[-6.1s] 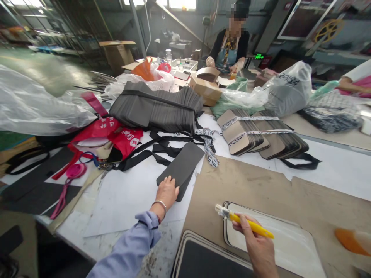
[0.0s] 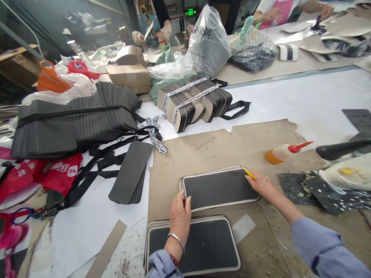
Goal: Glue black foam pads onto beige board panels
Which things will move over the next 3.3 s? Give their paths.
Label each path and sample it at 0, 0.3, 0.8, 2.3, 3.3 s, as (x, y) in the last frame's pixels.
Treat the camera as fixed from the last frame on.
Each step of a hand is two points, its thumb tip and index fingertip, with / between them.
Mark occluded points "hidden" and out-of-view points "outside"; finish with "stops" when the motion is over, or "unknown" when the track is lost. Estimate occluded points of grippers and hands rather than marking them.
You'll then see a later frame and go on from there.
yellow-handled glue brush: (250, 175) (249, 175) (242, 213) (242, 183) (240, 185)
black foam pad: (220, 188) (215, 192) (213, 187) (204, 190) (201, 192)
beige board panel: (220, 188) (219, 190) (218, 187) (201, 194) (200, 193)
left hand: (188, 197)/(187, 194) (192, 190)/(191, 195) (188, 189)/(189, 189) (172, 196)/(171, 197) (171, 190)/(172, 192)
right hand: (248, 177)/(249, 178) (248, 177)/(251, 180) (243, 215)/(239, 215) (239, 187)/(240, 189) (232, 189)/(237, 195)

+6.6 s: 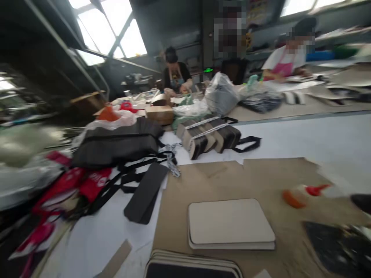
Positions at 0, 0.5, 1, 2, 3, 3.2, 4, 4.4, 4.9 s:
yellow-handled glue brush: hidden hidden hidden (235, 240) (269, 223) (262, 232) (208, 224) (218, 238) (286, 247)
black foam pad: (146, 192) (146, 192) (146, 192) (146, 192) (144, 190) (142, 190) (145, 196) (153, 193) (175, 186)

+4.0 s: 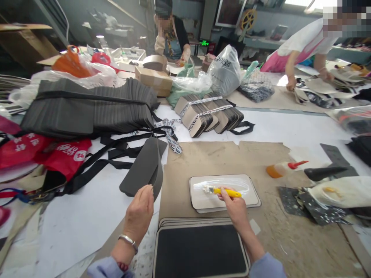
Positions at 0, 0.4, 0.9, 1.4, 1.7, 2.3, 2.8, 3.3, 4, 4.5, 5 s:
yellow-handled glue brush: (222, 192) (231, 201) (285, 203) (270, 203) (270, 194) (252, 191) (252, 190) (251, 191) (250, 189) (250, 189) (240, 200)
black foam pad: (154, 168) (171, 165) (200, 159) (231, 192) (230, 193) (224, 189) (224, 190) (224, 189) (225, 188) (226, 187) (228, 185)
left hand: (152, 193)/(153, 186) (163, 190)/(164, 182) (181, 188)/(184, 177) (204, 207)/(211, 203) (198, 206)/(206, 202) (199, 203)/(204, 201) (201, 202)/(205, 200) (202, 203)/(206, 201) (202, 206)/(205, 200) (210, 197)/(212, 186) (211, 195)/(210, 181)
right hand: (220, 187)/(219, 188) (229, 197)/(227, 198) (285, 194)/(276, 197) (260, 180)/(261, 190) (258, 190)/(257, 194) (251, 192)/(251, 195) (250, 191)/(250, 193) (249, 191)/(249, 194) (248, 190)/(249, 192) (248, 190)/(248, 192) (228, 184)/(228, 191)

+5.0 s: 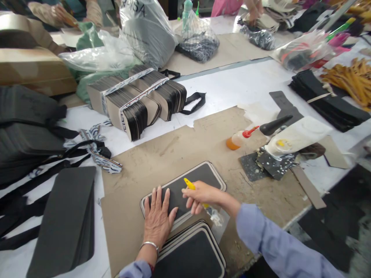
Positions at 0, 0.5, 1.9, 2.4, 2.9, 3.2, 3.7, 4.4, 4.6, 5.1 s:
yellow-handled glue brush: (202, 201) (238, 179) (235, 190) (290, 232) hidden (228, 254) (220, 244) (218, 252) stops
black foam pad: (183, 193) (183, 193) (177, 218) (196, 270) outside outside outside outside outside outside
beige board panel: (183, 193) (183, 193) (177, 219) (196, 270) outside outside outside outside outside outside
beige board panel: hidden hidden hidden (171, 204) (179, 201) stops
left hand: (173, 206)/(168, 190) (173, 205)/(169, 189) (198, 209)/(202, 199) (190, 206)/(190, 195) outside/(162, 257) outside outside outside outside outside
right hand: (187, 187)/(188, 195) (222, 166)/(221, 172) (213, 195)/(227, 196) unknown

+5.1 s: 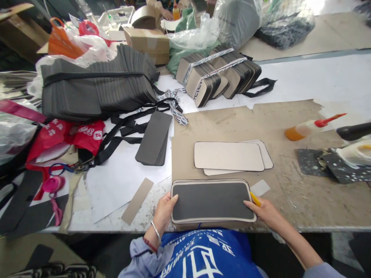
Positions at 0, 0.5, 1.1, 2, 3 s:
yellow-handled glue brush: (256, 200) (289, 191) (224, 150) (224, 169) (251, 150)
black foam pad: (212, 201) (212, 198) (219, 184) stops
beige board panel: (212, 201) (212, 198) (219, 184) stops
left hand: (182, 195)/(182, 193) (180, 187)/(178, 186) (201, 162)/(198, 166) (205, 164)/(204, 168) (206, 163)/(202, 168)
right hand: (244, 201)/(243, 205) (279, 179)/(267, 184) (219, 147)/(218, 150) (222, 167)/(217, 167) (250, 148)/(245, 145)

